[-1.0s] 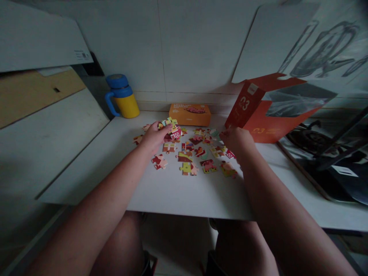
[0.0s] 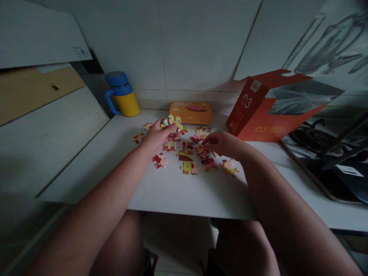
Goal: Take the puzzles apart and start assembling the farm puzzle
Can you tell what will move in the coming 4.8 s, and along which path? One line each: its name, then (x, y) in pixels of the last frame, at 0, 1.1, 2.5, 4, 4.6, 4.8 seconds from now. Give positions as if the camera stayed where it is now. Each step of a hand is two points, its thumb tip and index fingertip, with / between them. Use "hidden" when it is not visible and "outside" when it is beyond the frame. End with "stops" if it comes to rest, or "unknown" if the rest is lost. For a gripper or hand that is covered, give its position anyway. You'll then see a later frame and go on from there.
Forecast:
stack of puzzle pieces: (173, 124) (174, 126) (189, 136) (190, 138) (195, 133) (196, 135)
red puzzle piece with white markings: (203, 152) (195, 161) stops
left hand: (178, 125)/(171, 123) (180, 126)/(173, 123) (185, 134)/(182, 129) (185, 136)/(184, 135) (164, 132)/(161, 135) (158, 130)/(156, 133)
right hand: (203, 148)/(203, 148) (198, 157)/(198, 158) (192, 138)/(197, 141) (193, 135)/(193, 141) (197, 131)/(194, 136) (196, 132)/(195, 137)

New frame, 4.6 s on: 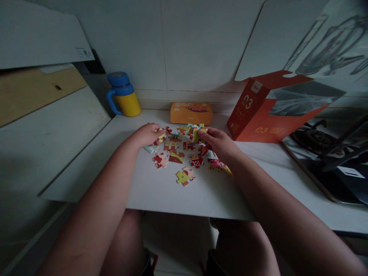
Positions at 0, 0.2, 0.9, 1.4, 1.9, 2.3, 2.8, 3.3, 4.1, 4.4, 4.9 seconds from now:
stack of puzzle pieces: (197, 133) (197, 135) (194, 137) (189, 141) (192, 137) (192, 139) (189, 143) (194, 139) (192, 141) stops
mint green puzzle piece: hidden hidden hidden (180, 139) (169, 137) (158, 145) (162, 149) stops
red and white puzzle piece: hidden hidden hidden hidden hidden hidden (176, 139) (152, 131) (152, 142) (148, 142) (148, 142)
left hand: (165, 132)/(162, 135) (159, 130)/(157, 133) (162, 140)/(157, 141) (183, 135)/(181, 138) (170, 134)/(166, 139) (159, 143)/(153, 146) (174, 141)/(169, 141) (154, 128)/(150, 132) (152, 140)/(143, 142) (155, 138)/(150, 136) (157, 138)/(154, 134)
right hand: (198, 131)/(195, 136) (197, 132)/(196, 137) (195, 135)/(197, 141) (191, 140)/(195, 146) (195, 136)/(195, 143) (194, 137)/(195, 144) (190, 143)/(193, 148) (194, 137)/(196, 142) (193, 139)/(195, 144) (192, 140)/(195, 145) (191, 142)/(193, 142)

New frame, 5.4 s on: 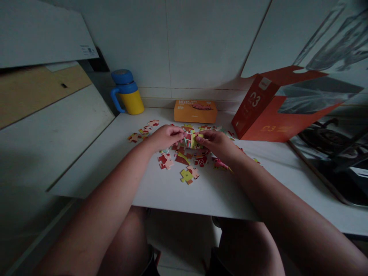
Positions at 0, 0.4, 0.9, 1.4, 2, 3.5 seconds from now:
mint, yellow and red puzzle piece: (187, 140) (162, 123) (162, 127) (155, 127) (160, 127) (160, 130)
left hand: (188, 137)/(186, 140) (160, 119)/(159, 125) (159, 127)/(157, 132) (153, 131)/(148, 135) (160, 130)/(158, 135) (129, 147)/(127, 154)
right hand: (195, 139)/(193, 140) (197, 135)/(197, 137) (197, 136)/(197, 139) (196, 137)/(196, 140) (197, 137)/(195, 140) (154, 165)/(158, 160)

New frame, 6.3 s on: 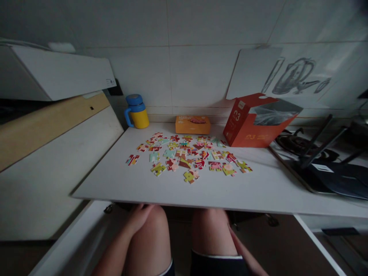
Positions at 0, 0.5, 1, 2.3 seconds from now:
left hand: (152, 200)/(151, 197) (147, 198)/(151, 199) (135, 216)/(142, 207) (168, 248)/(165, 252)

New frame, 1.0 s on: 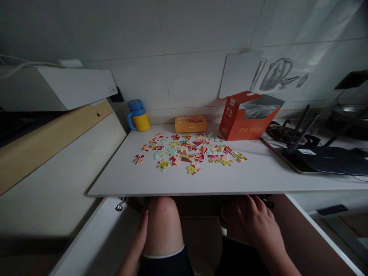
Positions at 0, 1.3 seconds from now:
left hand: (145, 211)/(150, 203) (177, 234)/(175, 239)
right hand: (239, 208)/(243, 196) (225, 212)/(223, 201)

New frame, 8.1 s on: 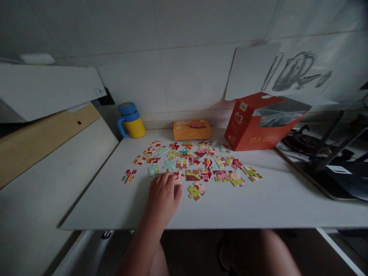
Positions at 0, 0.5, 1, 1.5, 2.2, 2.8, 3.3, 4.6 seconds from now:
left hand: (179, 187)/(179, 181) (178, 190)/(178, 182) (177, 188)/(171, 185) (172, 188)/(170, 182) (180, 192)/(176, 186) (176, 188)/(175, 182) (176, 187)/(174, 178) (178, 188)/(180, 181)

